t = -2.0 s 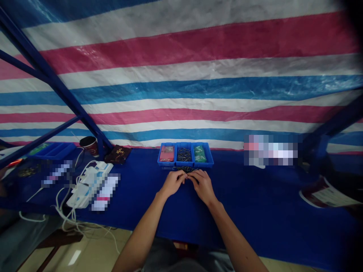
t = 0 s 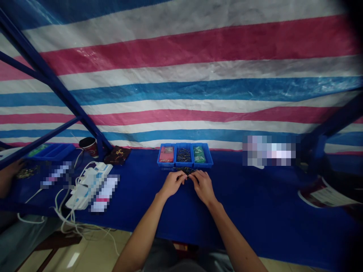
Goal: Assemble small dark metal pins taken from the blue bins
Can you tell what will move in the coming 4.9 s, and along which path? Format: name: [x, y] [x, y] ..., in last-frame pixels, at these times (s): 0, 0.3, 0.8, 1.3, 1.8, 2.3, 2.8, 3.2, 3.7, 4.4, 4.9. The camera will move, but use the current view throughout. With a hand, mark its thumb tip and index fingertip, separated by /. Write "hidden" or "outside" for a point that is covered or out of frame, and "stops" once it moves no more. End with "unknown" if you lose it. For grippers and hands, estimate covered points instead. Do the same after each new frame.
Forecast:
small dark metal pin: [188, 176] [187, 176] [187, 176] [187, 176] [188, 176] [188, 176] [188, 176] [188, 176] [190, 176] [189, 160] hidden
left hand: [186, 175]/[187, 181] [186, 175]/[186, 181] [186, 175]/[187, 180] [186, 175]/[186, 181] [186, 174]/[186, 181] [185, 174]/[186, 181] [186, 174]/[186, 180] [185, 174]/[186, 180] [185, 173]/[186, 179] [173, 164]/[176, 170] [174, 165]/[176, 170]
right hand: [191, 174]/[190, 180] [190, 176]/[188, 174] [190, 175]/[188, 177] [190, 175]/[188, 175] [190, 175]/[188, 177] [189, 175]/[188, 175] [191, 174]/[188, 176] [191, 174]/[189, 176] [193, 173]/[192, 178] [192, 158]/[191, 156] [188, 177]/[188, 179]

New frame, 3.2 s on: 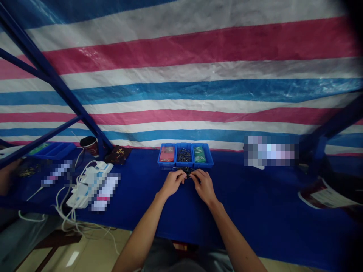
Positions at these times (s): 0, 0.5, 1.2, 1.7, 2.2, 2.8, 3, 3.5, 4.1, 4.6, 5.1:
small dark metal pin: [189, 175] [190, 176] [190, 160] hidden hidden hidden hidden hidden hidden hidden hidden
left hand: [186, 174]/[187, 179] [186, 173]/[187, 179] [174, 164]/[176, 169] [174, 165]/[177, 170] [174, 165]/[177, 170] [174, 165]/[177, 170] [175, 165]/[177, 170] [176, 165]/[179, 170] [184, 171]/[184, 175] stops
right hand: [192, 174]/[189, 176] [193, 173]/[192, 178] [193, 158]/[191, 156] [189, 177]/[189, 179] [189, 177]/[189, 180] [189, 177]/[189, 180] [190, 177]/[189, 180] [192, 176]/[191, 180] [189, 171]/[187, 174] [189, 173]/[186, 175] [190, 174]/[187, 174]

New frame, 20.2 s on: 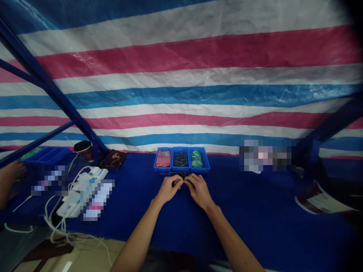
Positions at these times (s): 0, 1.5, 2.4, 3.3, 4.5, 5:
small dark metal pin: [184, 180] [183, 180] [185, 180] [185, 180] [185, 175] [186, 164]
left hand: [183, 181]/[184, 184] [183, 180]/[183, 184] [183, 179]/[183, 183] [183, 179]/[183, 183] [179, 175]/[181, 178] [177, 174]/[178, 177]
right hand: [186, 180]/[184, 182] [186, 180]/[184, 182] [188, 177]/[189, 186] [188, 178]/[187, 183] [189, 176]/[185, 177] [187, 166]/[186, 167]

